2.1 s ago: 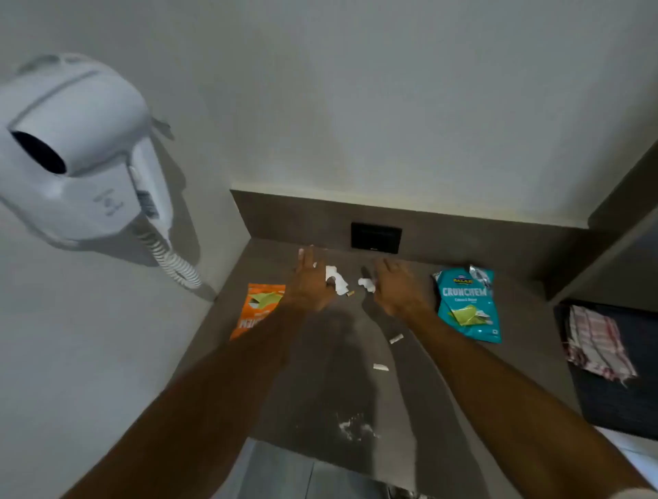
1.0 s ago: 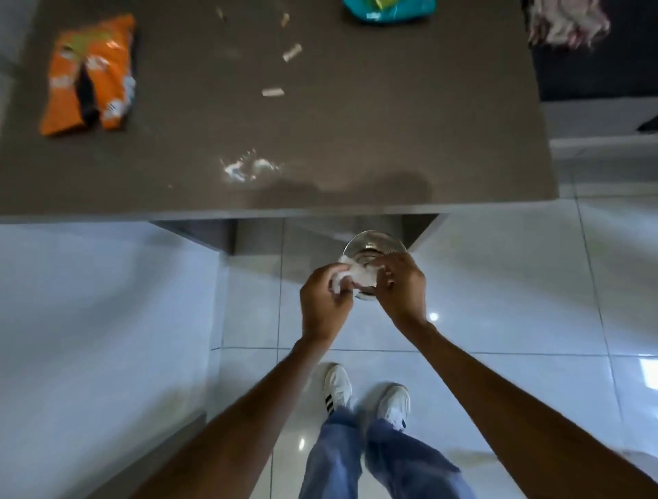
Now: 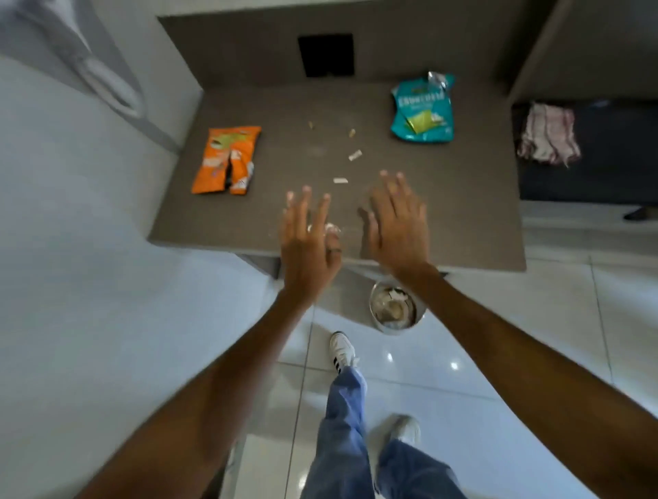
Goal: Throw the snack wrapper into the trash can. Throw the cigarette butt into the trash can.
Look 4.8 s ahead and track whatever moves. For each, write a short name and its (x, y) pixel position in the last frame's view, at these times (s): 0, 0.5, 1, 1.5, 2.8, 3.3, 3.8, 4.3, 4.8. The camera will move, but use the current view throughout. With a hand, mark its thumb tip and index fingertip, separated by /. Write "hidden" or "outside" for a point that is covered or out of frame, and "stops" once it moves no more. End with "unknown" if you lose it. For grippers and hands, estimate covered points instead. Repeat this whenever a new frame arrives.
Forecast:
orange snack wrapper: (227, 159) (230, 157) (311, 200) (390, 285) (377, 304) stops
teal snack wrapper: (423, 109) (434, 106) (353, 182) (404, 289) (397, 303) stops
white cigarette butt: (340, 181) (340, 181) (340, 181) (340, 181) (343, 180) (335, 167) (331, 155) (316, 127) (396, 328)
white cigarette butt: (355, 155) (355, 155) (355, 155) hidden (351, 158) (346, 139) (354, 135) (381, 150) hidden
left hand: (328, 232)/(321, 198) (249, 160)/(224, 148) (323, 218)/(315, 209) (399, 296)/(403, 294) (340, 173)/(337, 166) (304, 141)/(310, 132) (317, 158)/(326, 156) (313, 131)/(311, 128) (400, 335)/(399, 325)
right hand: (374, 214)/(373, 191) (400, 129)/(414, 109) (377, 229)/(373, 200) (400, 297)/(394, 298) (357, 160)/(353, 155) (358, 135)/(349, 137) (367, 137)/(358, 132) (393, 152)/(383, 147) (413, 313)/(408, 308)

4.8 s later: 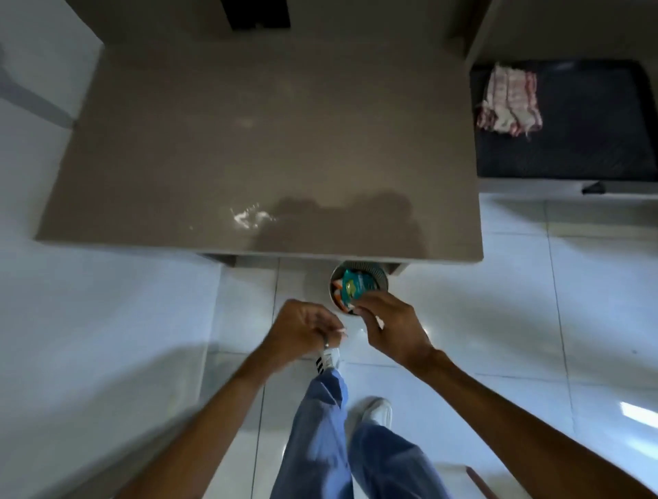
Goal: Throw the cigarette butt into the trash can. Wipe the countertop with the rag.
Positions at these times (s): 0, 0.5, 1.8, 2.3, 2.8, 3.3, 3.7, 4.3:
red and white checked rag: (510, 101) hidden (504, 92) (410, 168) (425, 184) (425, 184) (425, 184) (303, 72)
round metal trash can: (359, 287) (359, 287) (359, 287) (359, 287) (359, 287) (348, 292) (293, 304) (254, 289)
left hand: (344, 340)/(344, 329) (359, 290)/(353, 285) (424, 106)/(409, 77) (354, 179)/(342, 146) (328, 311)/(319, 285) (340, 302)/(340, 295) (283, 317)/(279, 310) (243, 295)/(246, 285)
right hand: (363, 311)/(357, 305) (373, 287)/(373, 286) (488, 110)/(509, 80) (400, 191)/(412, 156) (370, 309)/(383, 282) (372, 299)/(379, 293) (355, 228)/(352, 193) (266, 74)/(285, 51)

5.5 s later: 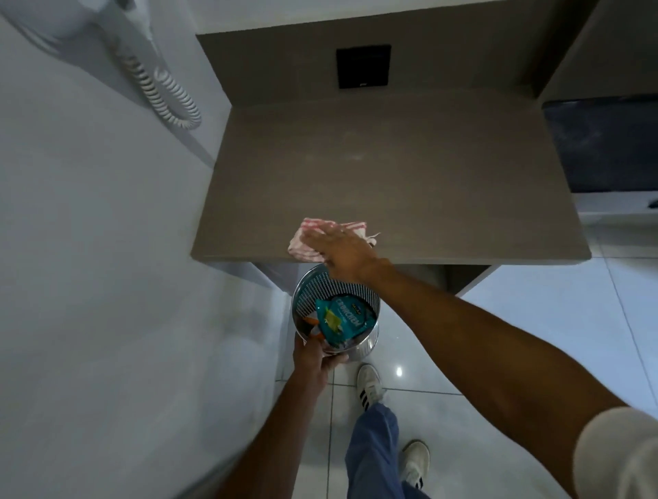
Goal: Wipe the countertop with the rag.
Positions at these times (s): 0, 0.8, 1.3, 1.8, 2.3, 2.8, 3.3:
red and white checked rag: (327, 238) (494, 197) (519, 217) (519, 217) (519, 217) (530, 182) (564, 112)
round metal trash can: (336, 312) (392, 305) (442, 300) (435, 303) (461, 293) (461, 293) hidden
left hand: (330, 328)/(320, 321) (390, 322)/(375, 310) (428, 315)/(414, 300) (423, 306)/(418, 301) (450, 317)/(447, 295) (535, 203)/(539, 195) (578, 120)/(566, 123)
right hand: (332, 264)/(304, 233) (507, 196)/(508, 187) (484, 299)/(484, 285) (458, 312)/(457, 309) (491, 308)/(496, 289) (548, 212)/(546, 186) (580, 124)/(581, 115)

